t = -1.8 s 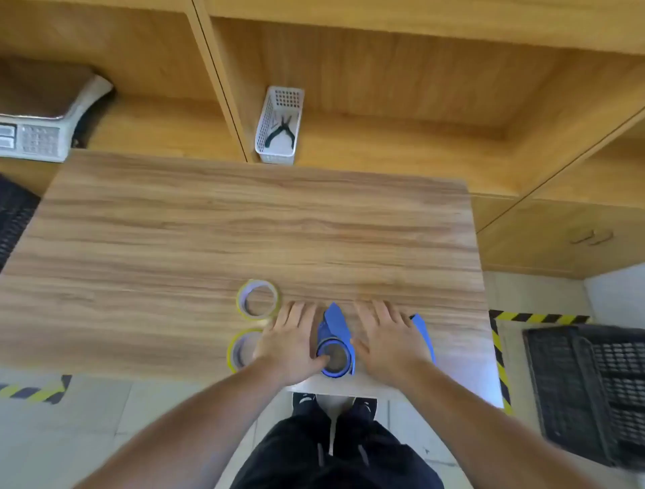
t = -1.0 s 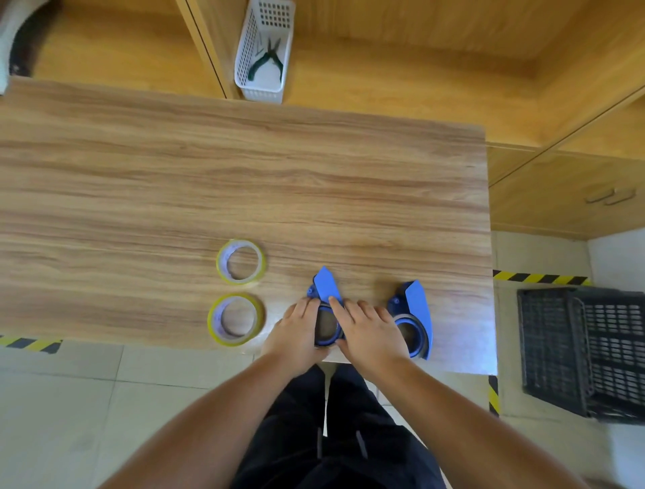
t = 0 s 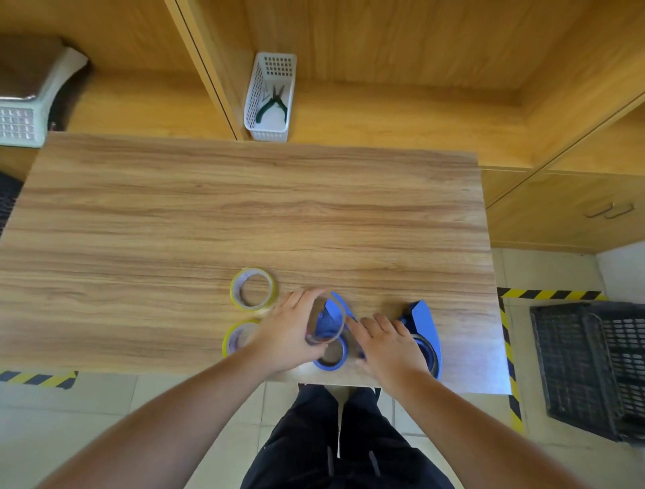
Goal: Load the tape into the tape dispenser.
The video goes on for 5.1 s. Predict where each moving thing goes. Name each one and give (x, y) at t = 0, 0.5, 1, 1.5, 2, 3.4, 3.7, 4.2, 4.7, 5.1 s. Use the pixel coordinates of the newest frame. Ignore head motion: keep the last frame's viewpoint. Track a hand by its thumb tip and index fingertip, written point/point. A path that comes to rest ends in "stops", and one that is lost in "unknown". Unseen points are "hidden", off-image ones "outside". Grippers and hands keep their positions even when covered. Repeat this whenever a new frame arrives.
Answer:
blue tape dispenser: (422, 337) (422, 337) (422, 337) (441, 339) (440, 339) (425, 337) stops
red-printed empty tape core: (326, 319) (338, 252) stops
thin whitish clear tape roll: (423, 356) (423, 356) (423, 356) (425, 359) (422, 359) (431, 269) (421, 256) (413, 254) stops
left hand: (327, 342)/(323, 290) (345, 273)/(332, 232) (347, 275)/(330, 234) (423, 381)/(406, 322) (429, 379)/(409, 330) (442, 292)/(424, 242) (430, 275)/(415, 232) (427, 274)/(412, 228) (311, 278)/(273, 256) (279, 302)/(225, 277)
right hand: (360, 362)/(352, 316) (389, 342)/(398, 309) (419, 343)/(429, 314) (443, 370)/(444, 327) (441, 374)/(436, 329) (468, 317)/(475, 282) (468, 305)/(477, 276) (456, 311)/(461, 283) (363, 318)/(365, 283) (334, 325)/(336, 285)

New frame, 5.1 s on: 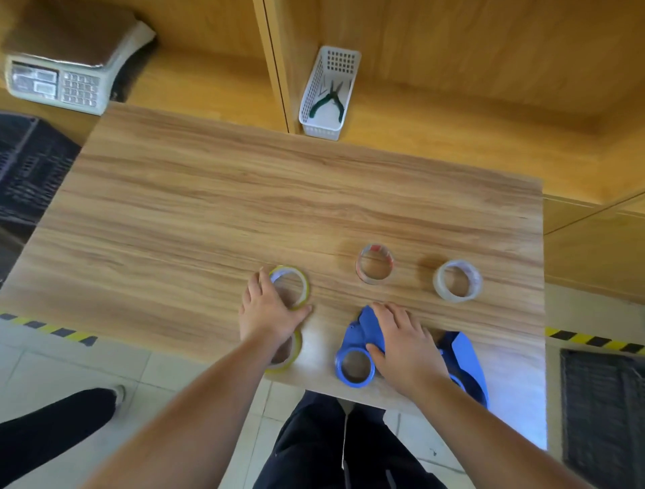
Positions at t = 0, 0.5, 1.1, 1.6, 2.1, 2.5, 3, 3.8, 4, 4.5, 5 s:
blue tape dispenser: (360, 346) (359, 345) (369, 337) (368, 337) (368, 335) (365, 337) (362, 342) stops
blue tape dispenser: (464, 371) (464, 371) (464, 371) (464, 371) (464, 371) (464, 371) (464, 371) (448, 381) (467, 378) (469, 372) (469, 369)
yellow tape roll: (288, 287) (293, 284) (352, 360) (362, 363) (358, 363) stops
yellow tape roll: (282, 350) (282, 350) (282, 350) (282, 350) (282, 350) (282, 350) (277, 344) (366, 345) (425, 372) (456, 396) (456, 395)
left hand: (312, 305)/(261, 270) (312, 302)/(273, 269) (371, 392)/(338, 336) (381, 398)/(345, 346) (379, 390)/(343, 345) (370, 386)/(334, 341) (301, 367)/(248, 325) (396, 378)/(342, 322) (456, 409)/(401, 341) (480, 430)/(431, 363) (475, 428)/(433, 364)
right hand: (369, 341)/(376, 299) (367, 348)/(374, 305) (398, 379)/(385, 330) (393, 377)/(384, 328) (392, 377)/(385, 329) (391, 377)/(381, 328) (347, 358)/(340, 319) (448, 376)/(448, 330) (476, 397)/(482, 343) (495, 413)/(487, 362) (491, 410)/(484, 359)

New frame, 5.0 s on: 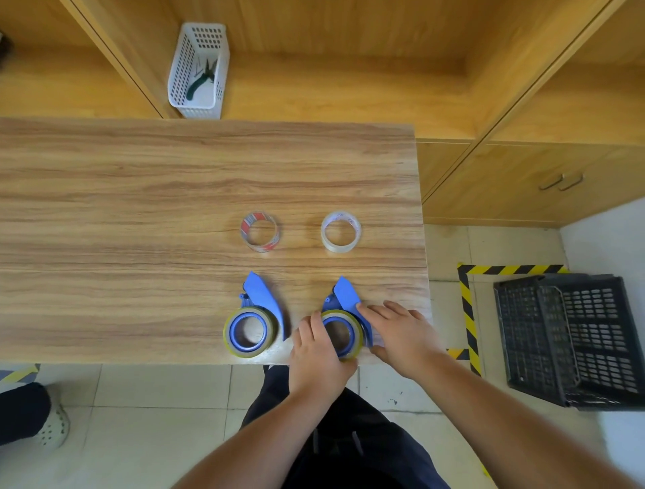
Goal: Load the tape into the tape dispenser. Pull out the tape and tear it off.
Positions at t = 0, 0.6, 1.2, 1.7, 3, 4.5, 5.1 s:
blue tape dispenser: (257, 311) (257, 311) (257, 311) (258, 307) (305, 258) (296, 313) (283, 340)
yellow tape roll: (249, 332) (249, 332) (249, 332) (251, 331) (275, 294) (314, 359) (299, 402)
left hand: (357, 360)/(317, 312) (350, 356)/(308, 306) (244, 337)/(212, 311) (240, 328)/(234, 320) (259, 299)/(248, 271) (297, 259)/(290, 269) (272, 270)/(259, 277)
right hand: (370, 341)/(359, 297) (368, 342)/(357, 299) (279, 315)/(294, 273) (257, 322)/(280, 293) (285, 289)/(286, 285) (289, 343)/(272, 331) (278, 376)/(260, 359)

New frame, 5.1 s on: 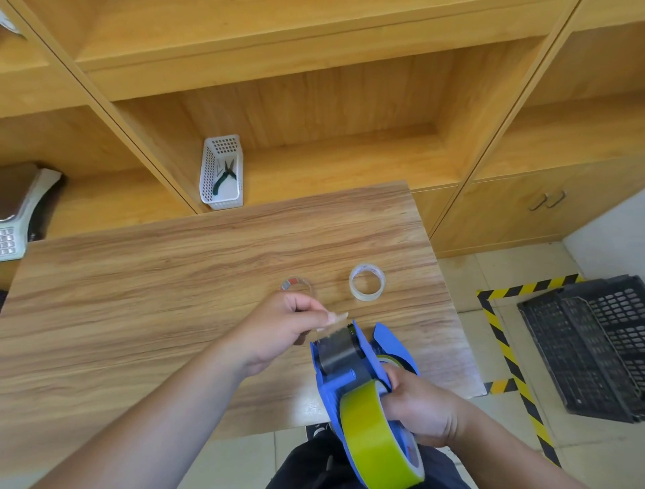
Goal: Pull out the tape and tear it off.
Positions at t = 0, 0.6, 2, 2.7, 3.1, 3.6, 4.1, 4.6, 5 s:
blue tape dispenser: (353, 383) (330, 411) (288, 373) (292, 370) (292, 368) (309, 364) stops
blue tape dispenser: (393, 353) (393, 353) (393, 353) (393, 353) (393, 353) (387, 359) (385, 359) (403, 339) (413, 312)
yellow tape roll: (381, 437) (360, 460) (297, 402) stops
yellow tape roll: (391, 365) (391, 365) (391, 365) (391, 365) (391, 365) (383, 380) (384, 383) (396, 364) (403, 340)
left hand: (337, 322)/(330, 329) (321, 364)/(329, 363) (283, 401)/(279, 389) (287, 391)/(283, 379) (290, 386)/(282, 370) (374, 374)/(356, 355) (375, 376)/(361, 361) (394, 358)/(378, 342) (395, 345)/(383, 331)
right hand: (357, 416)/(338, 403) (347, 439)/(331, 430) (303, 391)/(310, 370) (308, 389)/(315, 365) (310, 388)/(322, 356) (397, 364)/(416, 332) (395, 377)/(400, 352) (407, 357)/(405, 328) (412, 334)/(407, 315)

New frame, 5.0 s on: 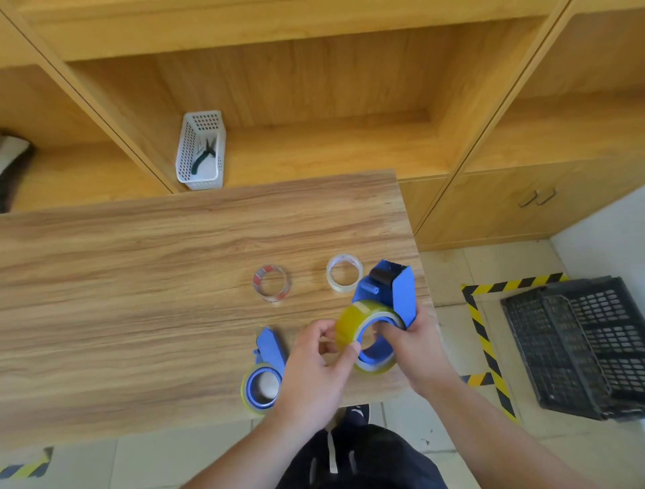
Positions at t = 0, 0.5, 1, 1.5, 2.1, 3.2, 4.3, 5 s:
blue tape dispenser: (384, 308) (358, 324) (341, 350) (325, 382) (318, 379) (308, 402) (344, 358) (340, 352)
yellow tape roll: (370, 337) (360, 364) (357, 396) (344, 414) (339, 428) (343, 465) (338, 383) (338, 377)
left hand: (359, 342)/(348, 328) (347, 361)/(347, 327) (330, 364)/(338, 357) (314, 355)/(307, 363) (298, 331)/(288, 341) (301, 376)/(306, 384) (318, 370)/(318, 358) (324, 371)/(319, 355)
right hand: (380, 330)/(377, 311) (354, 360)/(341, 342) (341, 382)/(324, 369) (321, 405)/(313, 402) (317, 413)/(304, 399) (317, 440)/(298, 424) (345, 372)/(351, 357) (351, 370)/(353, 343)

